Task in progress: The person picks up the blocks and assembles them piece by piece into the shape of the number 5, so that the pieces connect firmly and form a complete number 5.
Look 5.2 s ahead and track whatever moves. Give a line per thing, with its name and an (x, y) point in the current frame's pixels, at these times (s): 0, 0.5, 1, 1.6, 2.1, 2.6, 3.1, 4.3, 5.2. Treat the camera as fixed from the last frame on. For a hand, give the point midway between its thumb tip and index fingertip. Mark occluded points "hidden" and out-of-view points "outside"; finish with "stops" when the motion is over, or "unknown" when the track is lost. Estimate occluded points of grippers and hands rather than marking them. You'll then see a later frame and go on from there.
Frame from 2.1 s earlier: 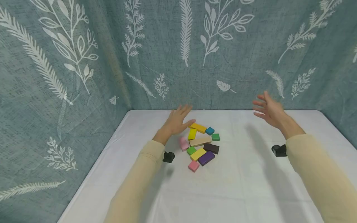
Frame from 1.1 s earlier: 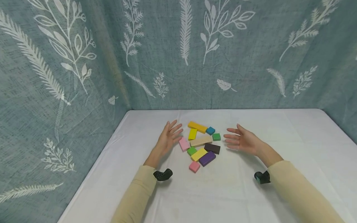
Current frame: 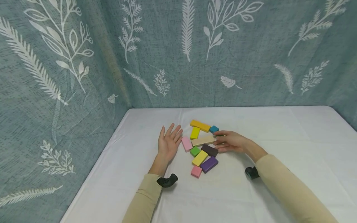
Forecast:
long natural wood block: (204, 141) (203, 141) (204, 142) (211, 141) (236, 138) (245, 137) stops
right hand: (208, 135) (204, 138) (204, 140) (212, 138) (235, 135) (243, 132) (241, 131) (240, 123) (213, 119)

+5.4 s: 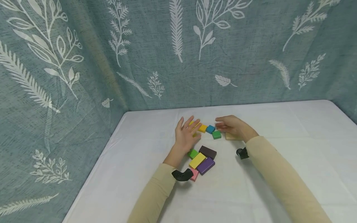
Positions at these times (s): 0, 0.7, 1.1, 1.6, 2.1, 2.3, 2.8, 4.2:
small blue block: (210, 129) (209, 130) (212, 127) (228, 117) (253, 123) (256, 129) (255, 134) (254, 135)
right hand: (208, 120) (203, 126) (203, 122) (219, 113) (243, 119) (246, 125) (247, 130) (232, 123)

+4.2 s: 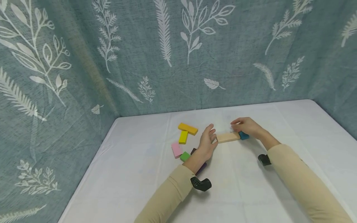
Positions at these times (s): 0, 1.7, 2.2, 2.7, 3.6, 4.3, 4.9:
dark brown block: (194, 151) (194, 151) (194, 151) (194, 151) (195, 151) (196, 152) (204, 152)
left hand: (204, 125) (151, 124) (152, 130) (169, 129) (177, 130) (176, 131) (173, 127)
right hand: (223, 124) (247, 120) (234, 129) (208, 146) (199, 144) (194, 147) (200, 151)

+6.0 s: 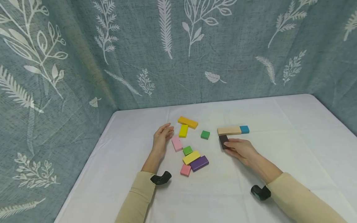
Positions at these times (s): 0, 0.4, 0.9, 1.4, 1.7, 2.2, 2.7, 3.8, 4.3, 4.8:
wide light yellow block: (191, 157) (191, 157) (191, 157) (191, 157) (191, 157) (191, 157) (191, 157) (193, 155) (195, 155) (204, 152)
left hand: (163, 125) (163, 125) (164, 125) (164, 125) (164, 125) (164, 125) (159, 129) (169, 140) stops
right hand: (219, 142) (219, 140) (219, 141) (220, 143) (220, 143) (220, 141) (223, 142) (192, 147) (191, 148) (200, 147)

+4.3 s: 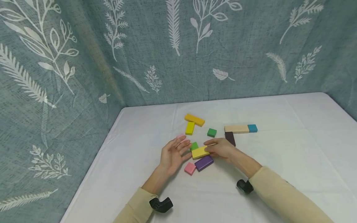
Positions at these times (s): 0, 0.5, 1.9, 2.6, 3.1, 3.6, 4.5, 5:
wide light yellow block: (201, 152) (210, 150) (242, 156) (236, 155) (234, 155) stops
left hand: (175, 137) (176, 137) (175, 140) (175, 140) (175, 140) (175, 139) (174, 138) (169, 116)
right hand: (197, 146) (206, 144) (237, 155) (230, 156) (228, 154) (229, 155) (232, 141) (211, 124)

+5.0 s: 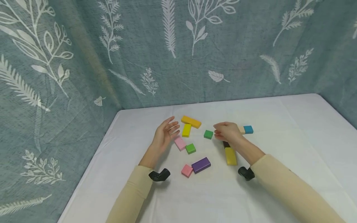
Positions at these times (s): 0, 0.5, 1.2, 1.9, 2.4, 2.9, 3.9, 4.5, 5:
long orange-yellow block: (191, 121) (191, 121) (191, 121) (190, 121) (188, 122) (189, 122) (193, 121) (206, 132) (229, 148)
left hand: (165, 118) (164, 109) (172, 108) (168, 111) (167, 112) (168, 113) (168, 113) (184, 123) (204, 138)
right hand: (208, 126) (198, 120) (194, 119) (194, 118) (192, 119) (192, 118) (193, 117) (206, 125) (227, 139)

